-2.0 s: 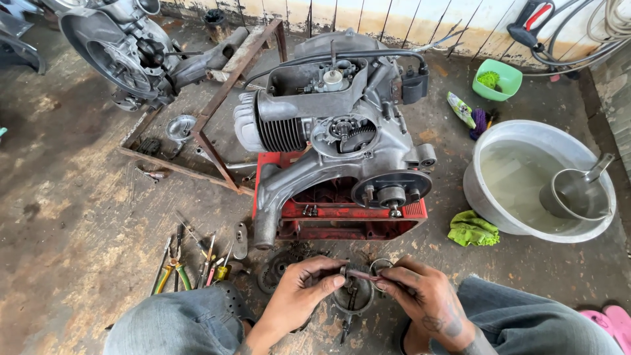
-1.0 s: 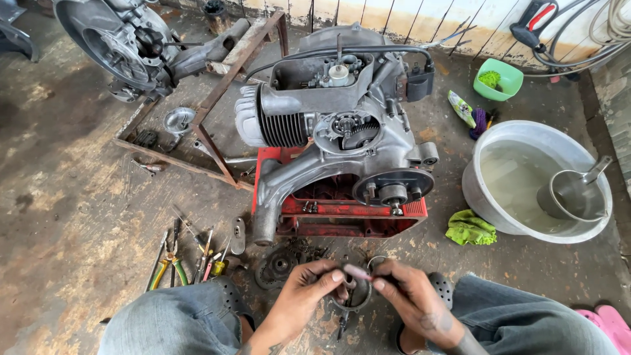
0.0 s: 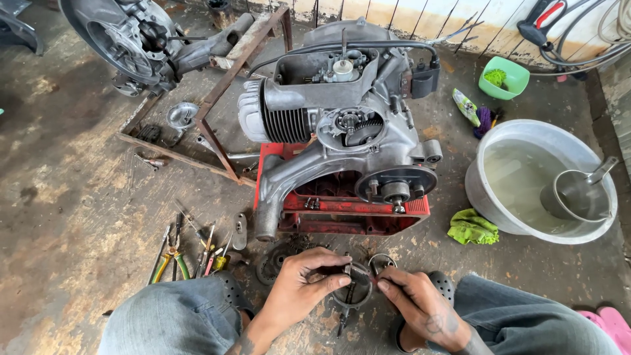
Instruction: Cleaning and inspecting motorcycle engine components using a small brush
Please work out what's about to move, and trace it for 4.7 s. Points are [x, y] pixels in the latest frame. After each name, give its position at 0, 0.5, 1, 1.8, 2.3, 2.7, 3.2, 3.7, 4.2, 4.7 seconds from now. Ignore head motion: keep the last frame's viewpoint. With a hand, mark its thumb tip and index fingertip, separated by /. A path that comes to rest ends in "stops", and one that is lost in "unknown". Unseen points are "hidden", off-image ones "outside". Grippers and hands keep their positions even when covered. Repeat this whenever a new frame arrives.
red toothbrush: [375, 281] [381, 274] [380, 282] [385, 265] [379, 277] [387, 269] [380, 281] [381, 280] [396, 258] [411, 245]
short hollow metal bushing: [347, 269] [347, 276] [348, 270] [347, 270] [346, 272] [347, 271] [348, 270] [349, 280] [344, 265] [312, 247]
left hand: [348, 283]/[349, 262] [341, 272]/[349, 271] [348, 285]/[350, 262] [341, 282]/[343, 264] [341, 285]/[349, 266] [337, 274]/[343, 269] [338, 276]/[351, 269] [338, 277]/[349, 278] [334, 266]/[344, 265] [318, 253]/[322, 236]
right hand: [382, 284]/[380, 295] [382, 282]/[385, 269] [386, 287]/[384, 284] [388, 273]/[386, 265] [382, 284]/[380, 274] [387, 278]/[387, 269] [381, 287]/[382, 278] [384, 288]/[383, 278] [400, 268]/[402, 259] [410, 250]/[415, 241]

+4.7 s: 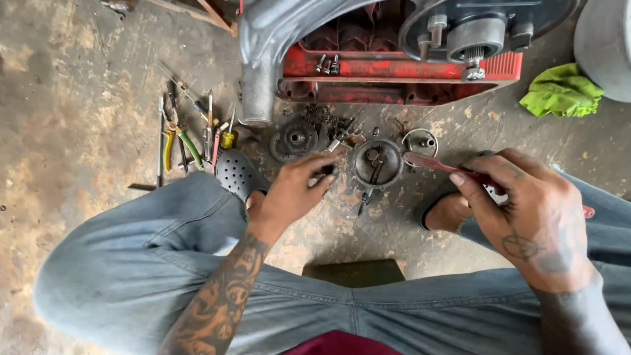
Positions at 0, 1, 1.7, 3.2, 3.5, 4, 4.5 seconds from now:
red toothbrush: [463, 174] [435, 213] [425, 212] [425, 208] [422, 213] [426, 209] [443, 220]
left hand: [331, 178]/[335, 157] [307, 211]/[303, 210] [301, 221]/[299, 218] [315, 162]/[320, 156] [313, 168]/[323, 155] [320, 151]/[316, 148] [296, 171]/[307, 152]
right hand: [461, 181]/[471, 168] [416, 219]/[425, 207] [403, 221]/[416, 210] [412, 213]/[415, 200] [409, 217]/[417, 205] [413, 211]/[414, 201] [430, 226]/[440, 208]

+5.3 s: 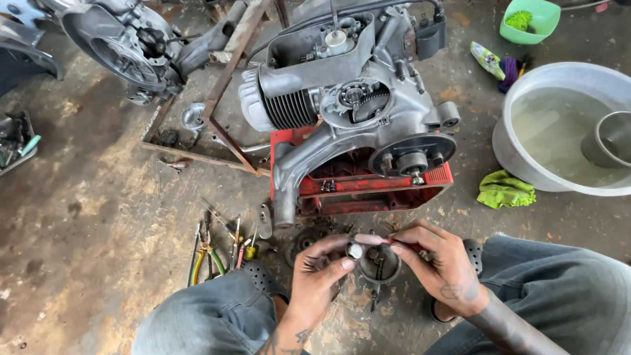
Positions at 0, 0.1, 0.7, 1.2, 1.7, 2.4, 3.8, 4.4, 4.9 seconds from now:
red toothbrush: [388, 242] [384, 253] [396, 255] [392, 252] [393, 254] [392, 249] [385, 256] [388, 245] [387, 249]
right hand: [395, 250]/[394, 243] [389, 262]/[389, 252] [402, 263]/[401, 251] [399, 261]/[399, 249] [401, 261]/[401, 249] [398, 257]/[400, 246] [393, 263]/[392, 250] [394, 253]/[395, 241] [395, 256]/[395, 243]

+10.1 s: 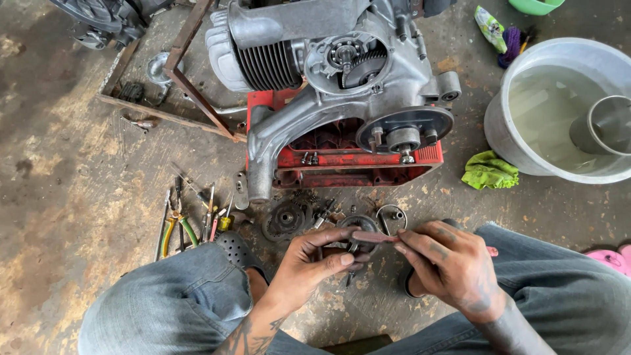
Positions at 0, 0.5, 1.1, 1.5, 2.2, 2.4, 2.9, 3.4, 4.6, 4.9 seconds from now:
red toothbrush: [392, 239] [394, 241] [391, 240] [392, 241] [384, 255] [391, 249] [396, 240] [392, 242] [392, 251] [393, 248]
left hand: [349, 260]/[357, 233] [352, 259]/[356, 237] [349, 258]/[355, 230] [347, 253]/[345, 245] [339, 253]/[361, 240] [344, 255]/[367, 247] [339, 257]/[347, 247] [342, 257]/[352, 236] [332, 245]/[345, 230] [332, 244]/[348, 230]
right hand: [401, 248]/[403, 234] [403, 252]/[404, 236] [400, 251]/[400, 235] [399, 251]/[400, 237] [392, 262]/[390, 247] [396, 256]/[396, 241] [401, 251]/[403, 236] [399, 254]/[399, 240] [396, 257]/[398, 242] [400, 254]/[401, 238]

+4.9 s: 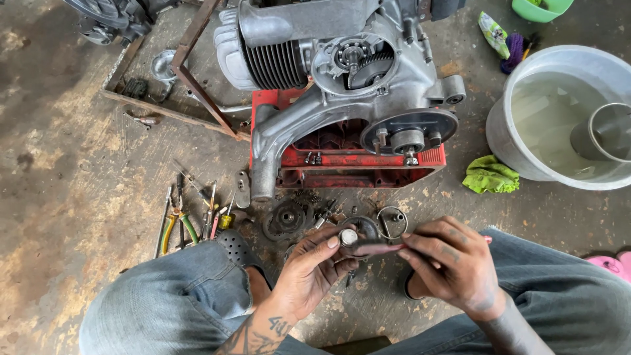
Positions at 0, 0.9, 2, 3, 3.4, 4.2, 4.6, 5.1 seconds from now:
small metal plunger with flat round head: [348, 238] [347, 241] [346, 239] [348, 239] [356, 247] [357, 247] [351, 239] [349, 239]
left hand: [335, 243]/[350, 229] [333, 242]/[349, 233] [347, 254]/[342, 228] [337, 249]/[344, 228] [347, 259]/[350, 237] [347, 257]/[352, 240] [338, 249]/[347, 231] [335, 245]/[346, 229]

